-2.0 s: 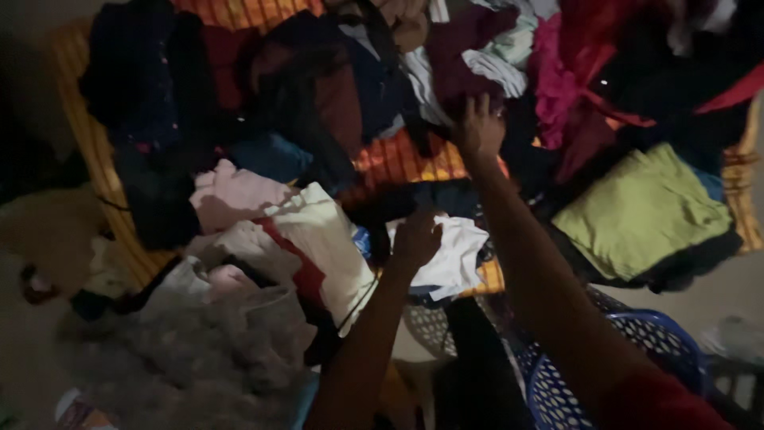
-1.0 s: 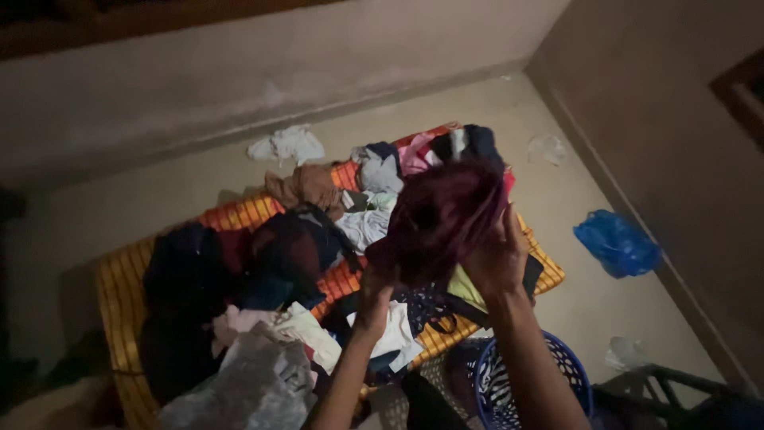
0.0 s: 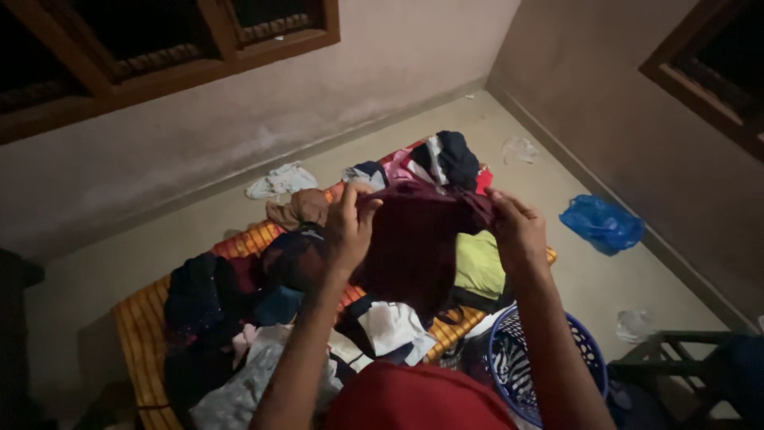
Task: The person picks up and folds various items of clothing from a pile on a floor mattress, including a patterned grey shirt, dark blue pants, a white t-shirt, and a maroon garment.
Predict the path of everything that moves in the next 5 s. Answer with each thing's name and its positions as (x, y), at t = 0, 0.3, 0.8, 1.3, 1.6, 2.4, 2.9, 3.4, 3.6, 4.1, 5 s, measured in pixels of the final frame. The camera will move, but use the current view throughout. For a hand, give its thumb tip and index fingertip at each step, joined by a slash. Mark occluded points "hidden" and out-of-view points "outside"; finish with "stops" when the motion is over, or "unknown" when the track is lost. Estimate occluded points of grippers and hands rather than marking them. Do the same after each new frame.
maroon garment: (412, 239) (407, 219) (410, 240) (417, 251) (414, 245) (404, 252) (412, 247) (419, 226) (417, 229) (430, 220) (440, 196)
left hand: (385, 198)/(368, 190) (401, 191)/(382, 182) (390, 201)/(374, 193) (381, 216)/(365, 204) (372, 199)/(357, 212) (358, 205)/(355, 192) (334, 198)/(336, 191) (355, 196)/(348, 188) (351, 199)/(346, 190) (348, 202)/(357, 203) (358, 162)/(368, 138)
right hand: (495, 199)/(485, 194) (488, 210)/(492, 196) (506, 205)/(485, 209) (488, 222)/(506, 203) (489, 230)/(495, 212) (492, 229)/(480, 242) (489, 217)/(508, 229) (521, 192)/(522, 189) (506, 208)/(503, 196) (539, 176)/(538, 174) (584, 153)/(583, 151)

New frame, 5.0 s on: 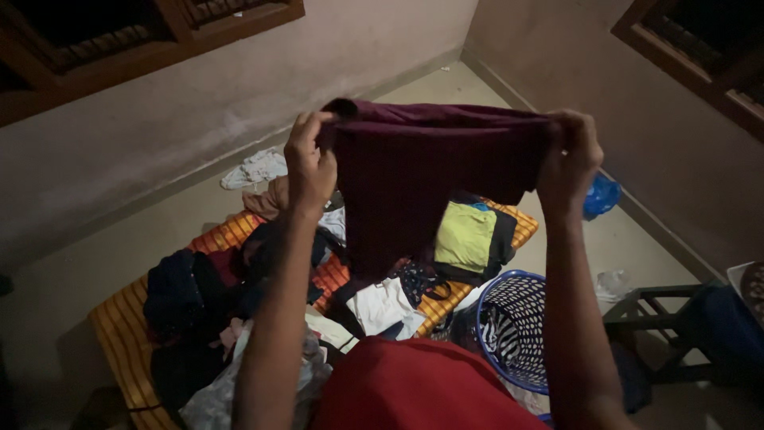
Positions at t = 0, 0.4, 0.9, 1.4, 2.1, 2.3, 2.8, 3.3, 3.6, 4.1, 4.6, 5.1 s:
maroon garment: (418, 173) (431, 155) (420, 158) (415, 154) (412, 154) (424, 167) (408, 233) (389, 237) (402, 216) (389, 273) (426, 287) (429, 291)
left hand: (327, 144)/(336, 117) (334, 132)/(335, 129) (394, 93)/(375, 74) (388, 91)/(368, 73) (350, 137)/(331, 77) (384, 205)/(385, 168) (399, 213)/(388, 158) (367, 209)/(374, 197) (377, 194)/(379, 184) (388, 221)/(389, 199) (393, 282)/(395, 284) (405, 288)/(413, 292)
right hand: (558, 119)/(557, 117) (550, 123)/(540, 123) (397, 136)/(402, 118) (422, 162)/(435, 130) (447, 144)/(452, 98) (466, 131)/(468, 92) (429, 214)/(422, 203) (422, 229)/(407, 221) (421, 229)/(427, 194) (419, 268)/(413, 263) (442, 273)/(426, 253) (445, 280)/(436, 281)

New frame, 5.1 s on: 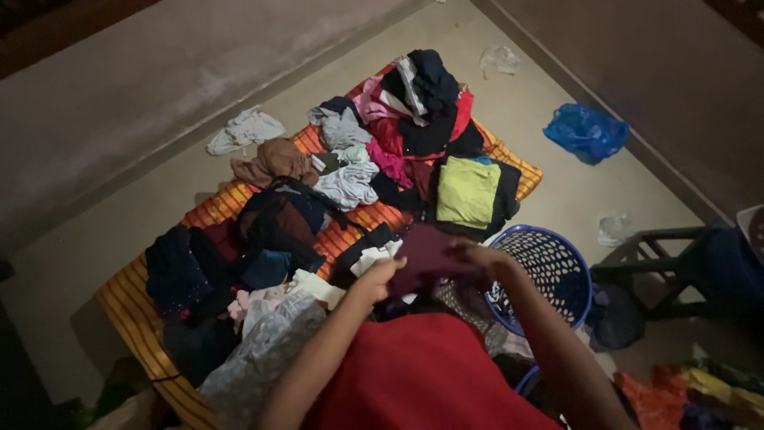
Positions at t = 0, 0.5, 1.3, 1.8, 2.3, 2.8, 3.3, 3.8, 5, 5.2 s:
maroon garment: (432, 260) (424, 287) (422, 283) (438, 225) (428, 194) (423, 190) (419, 245) (403, 225) (385, 268) (386, 253)
left hand: (408, 259)/(415, 261) (391, 300)/(397, 286) (386, 311)/(396, 293) (387, 216)/(396, 201) (390, 173)/(390, 152) (380, 180)/(377, 174) (386, 239)/(373, 205) (378, 210)/(377, 185) (363, 259)/(346, 248) (382, 261)/(364, 238)
right hand: (448, 249)/(439, 250) (446, 279)/(448, 269) (455, 302)/(438, 282) (508, 219)/(473, 198) (442, 200)/(446, 174) (437, 187)/(435, 169) (441, 213)/(424, 218) (423, 228)/(446, 202) (403, 240)/(407, 221) (399, 249)/(399, 227)

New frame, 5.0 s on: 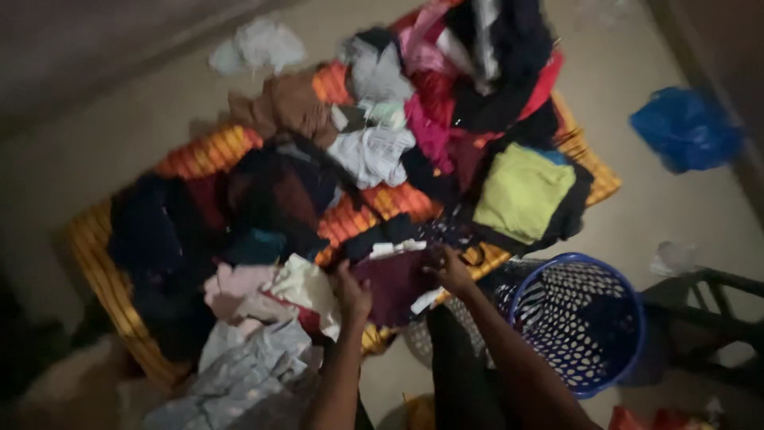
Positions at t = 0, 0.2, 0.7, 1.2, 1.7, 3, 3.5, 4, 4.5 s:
maroon garment: (394, 283) (399, 259) (387, 272) stops
white drawstring pants: (372, 155) (372, 155) (372, 155) (370, 148) (407, 193) (513, 275) (494, 259) (458, 319) (576, 308)
left hand: (371, 280)/(352, 262) (393, 279)/(376, 248) (409, 293)/(401, 279) (432, 292)/(429, 278) (402, 252)/(397, 230) (417, 278)/(403, 268) (450, 258)/(442, 198) (473, 243)/(512, 200) outside
right hand: (424, 268)/(433, 241) (415, 268)/(421, 242) (385, 192)/(396, 169) (384, 163)/(386, 153) (488, 239)/(443, 227) (525, 313)/(525, 273) (506, 272)/(503, 239) (589, 278)/(587, 261) (482, 243)/(478, 230)

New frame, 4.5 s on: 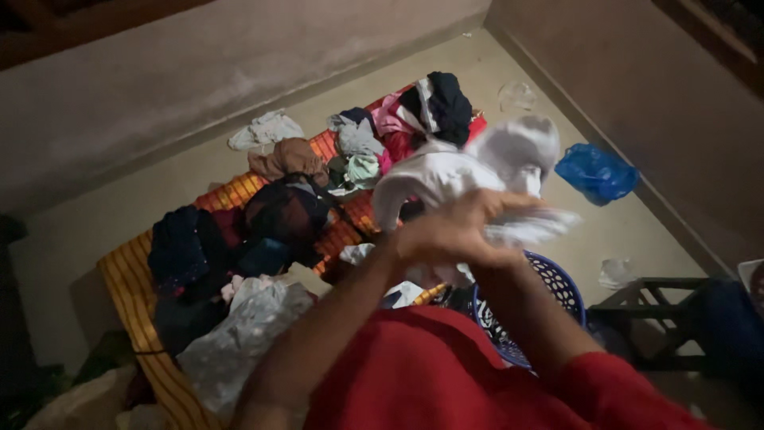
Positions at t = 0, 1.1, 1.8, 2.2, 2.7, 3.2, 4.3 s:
white drawstring pants: (472, 179) (448, 196) (455, 182) (448, 176) (451, 174) (380, 208) (341, 161)
left hand: (512, 255)/(537, 209) (463, 199)/(467, 187) (444, 181)/(440, 172) (458, 202)/(463, 194) (421, 202)/(427, 190) (302, 84)/(297, 95) (334, 42)/(327, 45)
right hand: (427, 180)/(423, 174) (403, 155)/(405, 139) (414, 90)/(424, 91) (411, 100)/(418, 98) (411, 100)/(415, 97) (404, 245)/(399, 244) (555, 205)/(559, 196)

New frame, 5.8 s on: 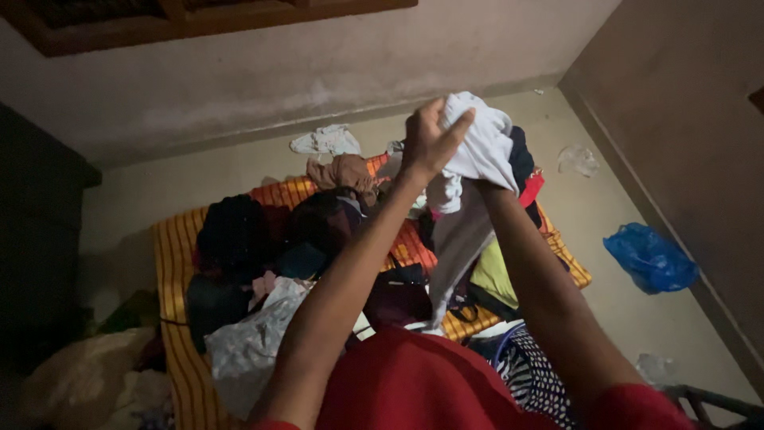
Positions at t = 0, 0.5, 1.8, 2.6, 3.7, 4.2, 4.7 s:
white drawstring pants: (472, 167) (465, 172) (466, 176) (468, 174) (448, 185) (444, 201) (442, 215)
left hand: (469, 108)/(457, 109) (491, 104)/(481, 109) (446, 153)/(434, 136) (468, 178)/(455, 157) (455, 163)/(446, 151) (477, 221)/(470, 207) (456, 149)/(439, 137)
right hand: (487, 121)/(466, 116) (461, 149)/(441, 146) (485, 137)/(469, 130) (494, 125)/(479, 114) (461, 169)/(451, 154) (456, 196)/(436, 180) (453, 190)/(430, 177)

